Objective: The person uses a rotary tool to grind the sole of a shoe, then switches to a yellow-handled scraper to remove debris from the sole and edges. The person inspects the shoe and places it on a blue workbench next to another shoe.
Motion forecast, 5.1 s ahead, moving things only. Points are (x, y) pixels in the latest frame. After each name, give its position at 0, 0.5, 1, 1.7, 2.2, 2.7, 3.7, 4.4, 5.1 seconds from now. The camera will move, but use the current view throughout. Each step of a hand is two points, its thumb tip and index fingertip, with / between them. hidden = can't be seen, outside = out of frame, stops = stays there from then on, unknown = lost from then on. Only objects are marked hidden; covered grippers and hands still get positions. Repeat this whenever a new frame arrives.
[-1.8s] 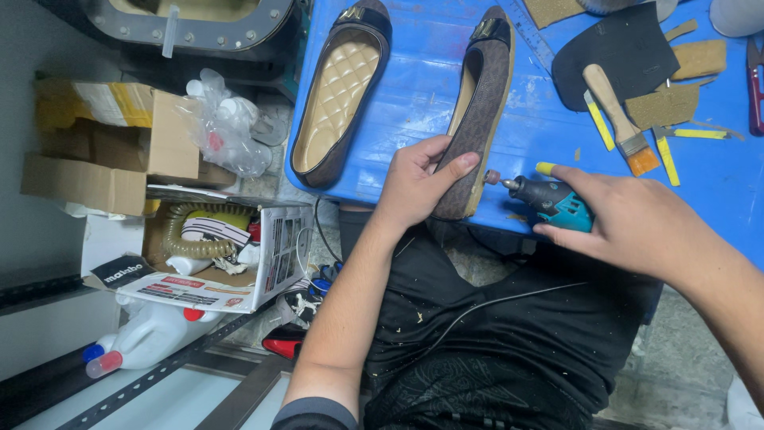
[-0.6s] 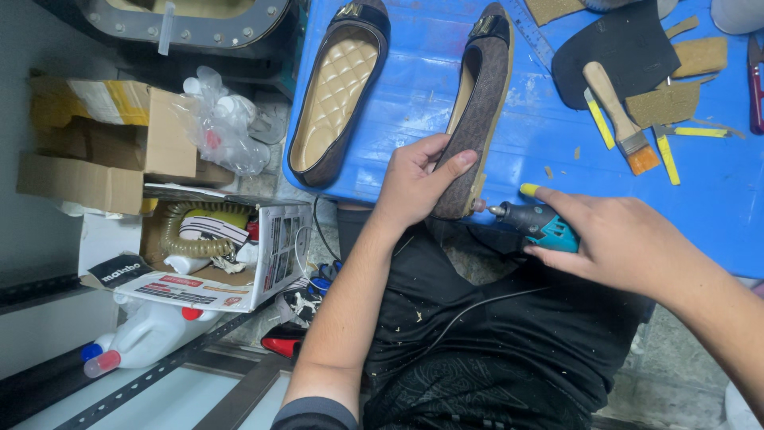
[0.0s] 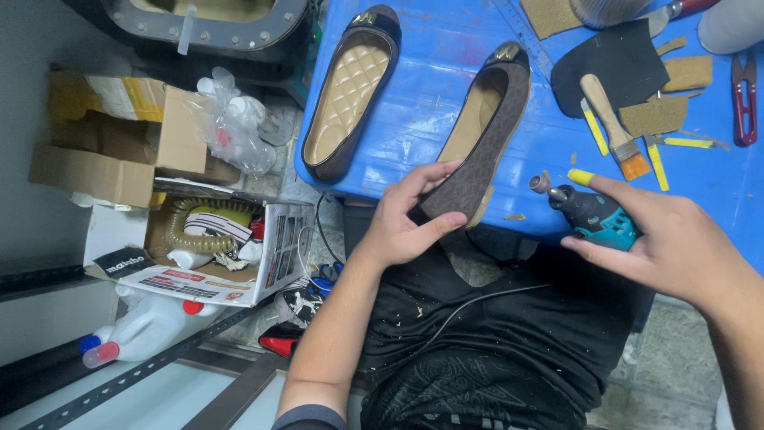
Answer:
brown patterned flat shoe: (483, 134) (402, 329) (452, 250) (453, 251) (453, 249) (453, 247) (451, 248) (457, 246) (458, 247)
teal and black rotary tool: (606, 223) (587, 277) (552, 288) (542, 297) (537, 306) (536, 304) (533, 307) (568, 287) (561, 285)
left hand: (465, 219)/(458, 163) (403, 376)/(400, 341) (458, 261)/(451, 256) (459, 254)/(455, 251) (459, 254)/(454, 251) (457, 252)/(455, 248) (459, 249)/(455, 243) (474, 241)/(470, 214) (474, 241)/(471, 216)
right hand: (576, 251)/(594, 188) (551, 301)/(560, 234) (527, 315)/(527, 251) (516, 323)/(520, 260) (512, 333)/(513, 268) (513, 329)/(512, 264) (512, 332)/(510, 268) (537, 312)/(541, 249) (532, 313)/(535, 247)

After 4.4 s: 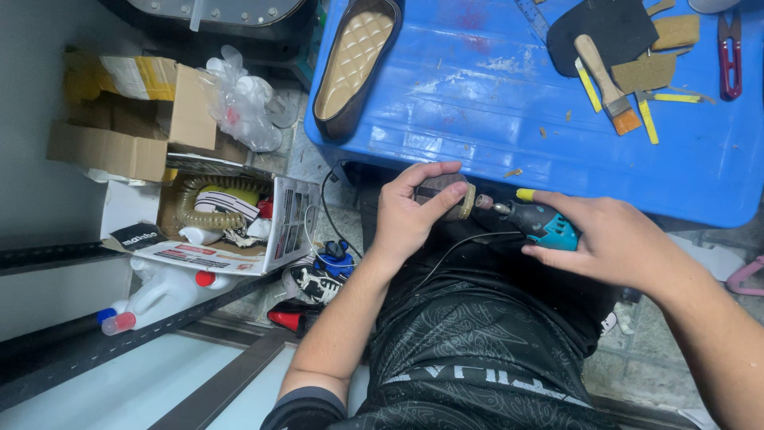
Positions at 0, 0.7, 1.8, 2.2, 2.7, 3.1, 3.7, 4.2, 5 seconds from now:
brown patterned flat shoe: (446, 197) (448, 198) (446, 197) (440, 186) (442, 186) (442, 187) (441, 186) (432, 190) (433, 193)
teal and black rotary tool: (554, 229) (547, 229) (543, 235) (560, 219) (556, 199) (550, 199) (545, 205) (557, 195) (549, 177)
left hand: (462, 190)/(458, 167) (462, 190)/(459, 169) (463, 189)/(458, 168) (452, 160)/(448, 144) (454, 172)/(452, 140) (453, 171)/(453, 141) (453, 170)/(452, 140) (452, 141)/(450, 122) (457, 150)/(447, 113)
right hand: (525, 255)/(528, 197) (521, 256)/(522, 197) (520, 261)/(519, 200) (529, 243)/(535, 182) (531, 223)/(531, 161) (528, 222)/(524, 161) (525, 228)/(521, 170) (533, 219)/(536, 160) (530, 203)/(531, 142)

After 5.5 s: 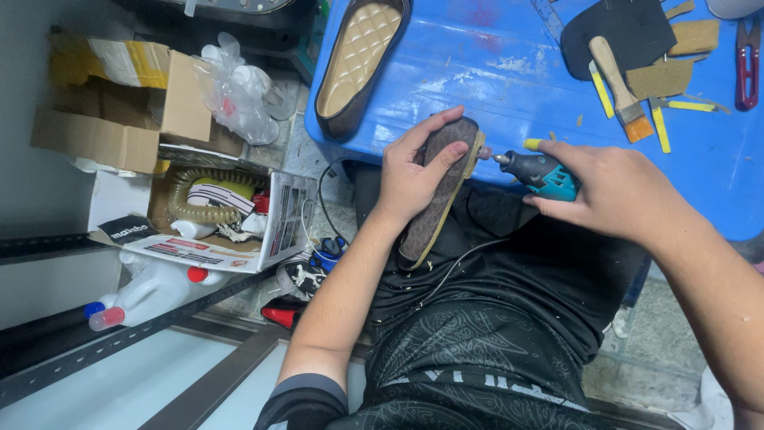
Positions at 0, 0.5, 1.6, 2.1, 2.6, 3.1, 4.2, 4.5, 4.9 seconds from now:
teal and black rotary tool: (554, 180) (552, 183) (552, 178) (548, 184) (541, 193) (549, 187) (542, 193) (538, 199) (585, 178)
right hand: (535, 207)/(536, 146) (534, 208)/(533, 148) (533, 205)/(533, 144) (530, 209)/(528, 148) (528, 217)/(523, 161) (530, 210)/(529, 150) (527, 218)/(522, 159) (524, 222)/(516, 164) (560, 207)/(576, 151)

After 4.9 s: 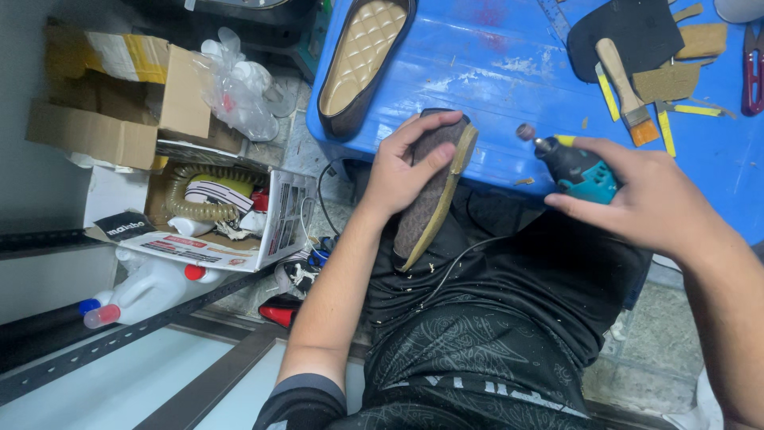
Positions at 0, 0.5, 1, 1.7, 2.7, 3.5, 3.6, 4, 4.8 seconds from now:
teal and black rotary tool: (587, 179) (569, 191) (564, 187) (552, 186) (545, 193) (544, 188) (544, 190) (548, 187) (542, 191)
left hand: (454, 150)/(458, 115) (456, 178)/(465, 107) (470, 155)/(475, 98) stops
right hand: (562, 208)/(578, 152) (542, 217)/(548, 156) (543, 208)/(557, 152) (530, 208)/(539, 150) (526, 215)/(531, 159) (524, 209)/(534, 155) (523, 212)/(531, 155) (525, 209)/(538, 155) (522, 213)/(529, 155)

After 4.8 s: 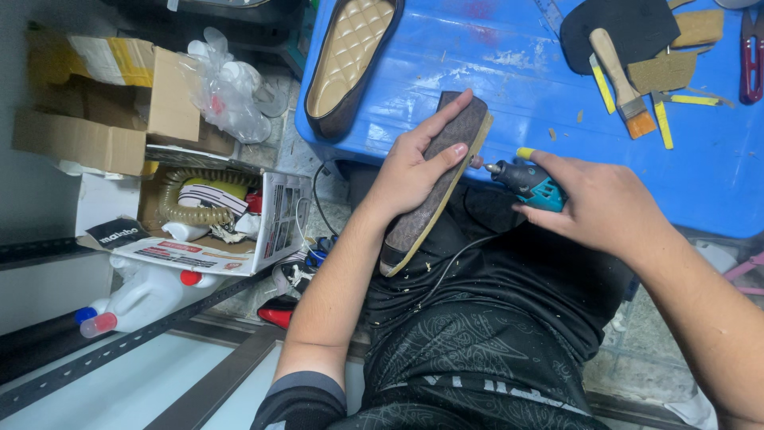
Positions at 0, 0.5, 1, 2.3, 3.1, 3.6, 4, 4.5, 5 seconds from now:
brown patterned flat shoe: (436, 184) (426, 172) (423, 163) (412, 170) (481, 135) (480, 142) (487, 156) (481, 147) (480, 145)
teal and black rotary tool: (542, 191) (587, 156) (519, 118) (578, 86) (588, 118) (625, 73) stops
left hand: (465, 150)/(467, 96) (429, 139)/(435, 116) (424, 147)/(424, 143) (441, 184)/(401, 114) (520, 149)/(456, 31) (513, 146)/(436, 38) (511, 160)/(438, 56) (498, 154)/(438, 57) (485, 166)/(460, 55)
right hand: (521, 214)/(528, 154) (563, 143)/(563, 130) (526, 82)/(510, 78) (535, 115)/(601, 7) (562, 158)/(593, 67) (511, 137)/(549, 117) (515, 125)/(534, 111) (514, 139)/(568, 60) (508, 158)/(557, 61)

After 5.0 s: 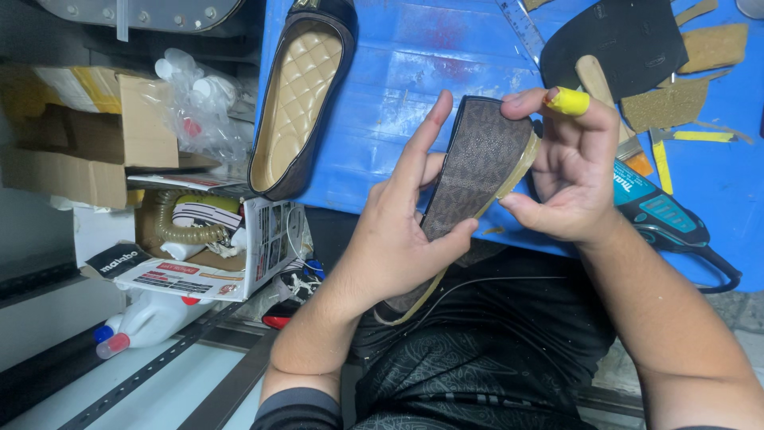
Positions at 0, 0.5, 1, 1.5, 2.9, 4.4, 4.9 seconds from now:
brown patterned flat shoe: (463, 201) (462, 181) (457, 189) (460, 157) (433, 67) (557, 78) (540, 93)
left hand: (470, 224)/(434, 101) (459, 223)/(442, 89) (456, 219)/(454, 101) (450, 198)/(447, 106) (431, 178)/(404, 123) (493, 150)/(481, 135) (460, 166)/(434, 155)
right hand: (499, 205)/(556, 101) (493, 209)/(552, 99) (487, 214)/(539, 116) (495, 195)/(591, 58) (549, 141)/(627, 32) (521, 58)/outside (579, 51)/(561, 28)

